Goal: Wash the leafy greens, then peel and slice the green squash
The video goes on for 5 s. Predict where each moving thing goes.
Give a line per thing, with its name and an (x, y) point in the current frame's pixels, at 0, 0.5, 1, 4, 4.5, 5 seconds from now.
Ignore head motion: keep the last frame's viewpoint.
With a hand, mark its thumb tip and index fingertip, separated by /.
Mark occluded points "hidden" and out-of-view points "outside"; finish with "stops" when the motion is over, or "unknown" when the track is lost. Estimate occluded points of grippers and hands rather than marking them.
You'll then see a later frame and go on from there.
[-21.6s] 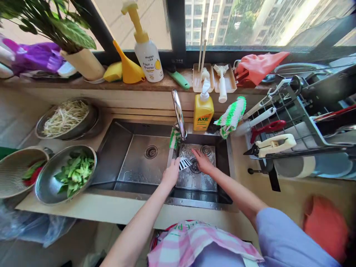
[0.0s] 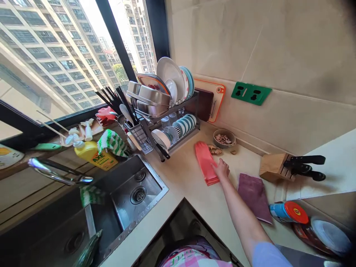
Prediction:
red rubber gloves: (206, 163) (207, 155) (166, 218) (145, 161) stops
dark brown cutting board: (202, 105) (202, 105) (202, 105) (203, 105) (213, 101) (252, 130)
right hand: (214, 164)/(219, 160) (205, 147)/(205, 146) (162, 200)/(159, 205) (200, 98)/(205, 94) (216, 92)/(222, 88) (249, 105)/(265, 103)

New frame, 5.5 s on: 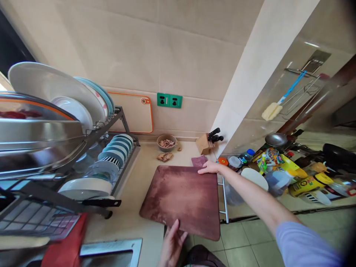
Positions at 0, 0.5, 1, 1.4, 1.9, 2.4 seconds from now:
purple cloth: (199, 161) (206, 160) (206, 166) stops
dark brown cutting board: (182, 200) (174, 205) (186, 197) (186, 202) stops
left hand: (180, 220)/(178, 216) (177, 225)/(168, 224) (185, 213)/(183, 219) outside outside unknown
right hand: (198, 172)/(205, 175) (200, 167)/(200, 163) (183, 179)/(182, 177) (173, 224)/(169, 223) outside outside

